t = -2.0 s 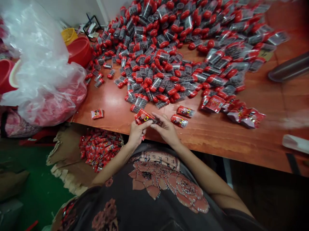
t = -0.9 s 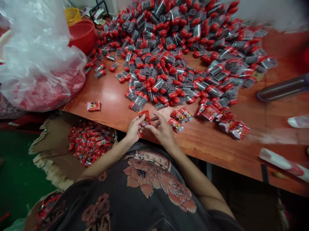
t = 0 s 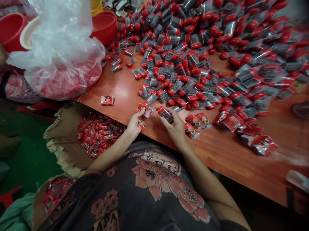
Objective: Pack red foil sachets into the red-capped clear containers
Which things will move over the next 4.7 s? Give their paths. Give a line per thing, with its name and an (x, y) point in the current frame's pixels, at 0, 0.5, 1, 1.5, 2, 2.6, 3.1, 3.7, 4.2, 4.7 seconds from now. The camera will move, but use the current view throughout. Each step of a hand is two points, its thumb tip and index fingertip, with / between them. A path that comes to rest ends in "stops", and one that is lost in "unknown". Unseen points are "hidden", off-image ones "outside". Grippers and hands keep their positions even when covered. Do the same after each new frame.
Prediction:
stack of red foil sleeves: (144, 111) (149, 116) (151, 116) (149, 114) (149, 116) (151, 125) (153, 127) (155, 133) (154, 135) (152, 121)
red-capped clear container: (165, 114) (166, 118) (166, 121) (163, 117) (167, 117) (168, 119) (166, 119) (166, 118) (164, 116) (163, 116)
left hand: (146, 108)/(145, 110) (155, 108)/(153, 110) (161, 113)/(156, 114) (158, 108)/(153, 109) (157, 107)/(154, 108) (159, 106)/(155, 109) (163, 110)/(158, 111) (169, 119)/(162, 114) (166, 119)/(162, 120) (168, 120)/(162, 118)
right hand: (161, 118)/(164, 107) (165, 120)/(164, 112) (164, 122)/(163, 114) (160, 126)/(163, 110) (166, 122)/(168, 111) (166, 124)/(167, 111) (167, 126)/(167, 112) (167, 126)/(169, 114) (166, 125)/(168, 114) (164, 126)/(167, 114)

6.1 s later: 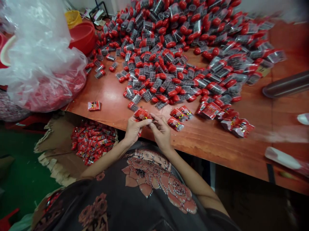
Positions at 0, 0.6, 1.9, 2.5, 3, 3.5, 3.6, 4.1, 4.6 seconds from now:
stack of red foil sleeves: (139, 133) (142, 133) (131, 118) (132, 112) (124, 116) (122, 116) (124, 115) (138, 116) (140, 117)
red-capped clear container: (145, 116) (158, 116) (174, 116) stops
red-capped clear container: hidden hidden hidden hidden hidden (139, 110) (144, 111) (151, 118) (157, 116)
left hand: (150, 118)/(146, 111) (149, 116)/(147, 112) (120, 106)/(130, 104) (128, 109)/(125, 101) (127, 114)/(126, 110) (125, 112)/(123, 112) (126, 111)/(125, 112) (139, 106)/(138, 110) (142, 109)/(141, 110)
right hand: (150, 123)/(150, 113) (163, 121)/(164, 115) (134, 128)/(130, 124) (136, 123)/(129, 117) (132, 121)/(128, 119) (137, 111)/(138, 109) (141, 113)/(141, 110) (149, 122)/(149, 116) (154, 120)/(158, 113)

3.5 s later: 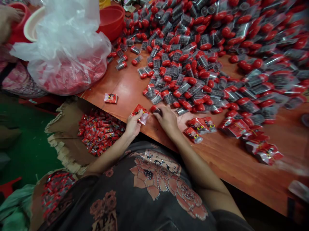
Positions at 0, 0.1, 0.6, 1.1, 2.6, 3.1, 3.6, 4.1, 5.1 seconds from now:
stack of red foil sleeves: (140, 114) (142, 114) (157, 118) (160, 119) (161, 121) (161, 122) (158, 120) (156, 121) (160, 125)
red-capped clear container: (157, 110) (163, 113) (171, 123) (178, 122) (178, 127) (177, 126) (170, 122) (165, 120) (204, 129)
left hand: (144, 110)/(141, 110) (146, 110)/(143, 110) (161, 108)/(159, 111) (164, 111)/(163, 112) (164, 112)/(163, 115) (165, 114)/(163, 116) (173, 126)/(170, 121) (171, 126)/(168, 119) (168, 123)/(166, 116)
right hand: (155, 112)/(156, 109) (160, 115)/(160, 112) (170, 127)/(170, 120) (177, 126)/(181, 119) (177, 130)/(181, 123) (174, 129)/(178, 123) (174, 130)/(175, 120) (171, 131)/(174, 120) (204, 129)/(207, 129)

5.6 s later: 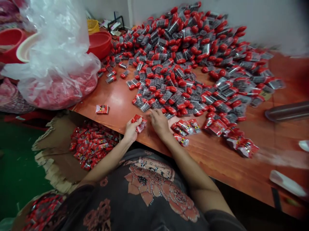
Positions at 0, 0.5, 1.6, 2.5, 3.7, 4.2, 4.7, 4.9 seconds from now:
stack of red foil sleeves: (139, 123) (133, 124) (143, 125) (141, 126) (140, 123) (140, 129) (142, 130) (139, 126)
red-capped clear container: (155, 112) (151, 120) (157, 128) (157, 127) (153, 127) (151, 125) (152, 124) (150, 126)
left hand: (143, 118)/(140, 118) (136, 116)/(133, 118) (152, 121)/(147, 120) (155, 128)/(151, 124) (155, 125)/(149, 124) (148, 122)/(148, 128) (151, 125)/(149, 130) (153, 125)/(148, 126)
right hand: (151, 114)/(147, 110) (150, 125)/(147, 120) (155, 131)/(157, 122) (158, 131)/(161, 125) (157, 133)/(158, 125) stops

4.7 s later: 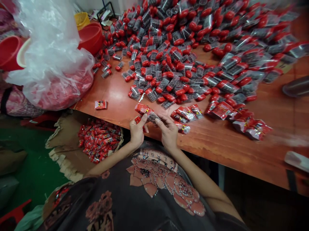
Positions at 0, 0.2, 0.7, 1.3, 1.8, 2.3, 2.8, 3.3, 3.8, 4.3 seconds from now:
stack of red foil sleeves: (138, 120) (135, 116) (137, 117) (135, 119) (134, 118) (140, 118) (160, 126) (139, 130) (80, 145) (127, 119)
red-capped container in printed sleeve: (196, 112) (196, 112) (196, 112) (196, 112) (196, 112) (196, 112) (195, 110) (158, 116) hidden hidden
red-capped container in printed sleeve: (183, 128) (183, 128) (183, 128) (183, 128) (183, 128) (183, 128) (183, 128) (141, 132) hidden hidden
red-capped container in printed sleeve: (189, 113) (189, 113) (189, 113) (189, 113) (189, 113) (189, 113) (186, 112) (153, 118) hidden hidden
red-capped clear container: (184, 114) (184, 114) (184, 114) (184, 114) (184, 114) (184, 114) (182, 113) (151, 121) hidden hidden
red-capped clear container: (179, 117) (179, 117) (179, 117) (179, 117) (179, 117) (179, 117) (178, 115) (148, 124) hidden hidden
red-capped clear container: (148, 114) (146, 115) (148, 116) (150, 112) (148, 113) (151, 116) (187, 116) (154, 124) hidden hidden
left hand: (146, 114)/(146, 120) (148, 114)/(144, 115) (150, 114)/(147, 115) (146, 113)/(144, 115) (144, 113)/(139, 114) (152, 116)/(146, 112) (164, 126)/(161, 122) (145, 129)/(142, 121) (87, 138)/(80, 138) (124, 111)/(124, 109)
right hand: (156, 120)/(156, 114) (154, 121)/(154, 115) (155, 121)/(155, 116) (157, 118)/(157, 113) (157, 119)/(158, 114) (156, 121)/(157, 114) (176, 118)/(181, 108) (149, 128)/(147, 118) (97, 138)/(93, 135) (126, 126)/(131, 117)

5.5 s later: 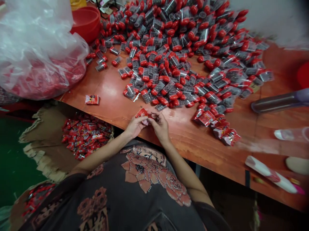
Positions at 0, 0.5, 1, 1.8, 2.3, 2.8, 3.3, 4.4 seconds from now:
red-capped clear container: (161, 107) (162, 109) (159, 119) (160, 120) (160, 121) (160, 121) (159, 121) (156, 123)
left hand: (147, 116)/(148, 113) (142, 111)/(141, 110) (146, 111)/(143, 113) (144, 111)/(143, 111) (145, 112)/(145, 112) (146, 112)/(145, 112) (147, 113)/(146, 113) (152, 123)/(146, 116)
right hand: (149, 118)/(150, 113) (155, 112)/(157, 109) (157, 122)/(157, 113) (159, 123)/(162, 113) (158, 123)/(159, 116) (159, 125)/(159, 116) (158, 126)/(158, 117) (156, 127)/(155, 121)

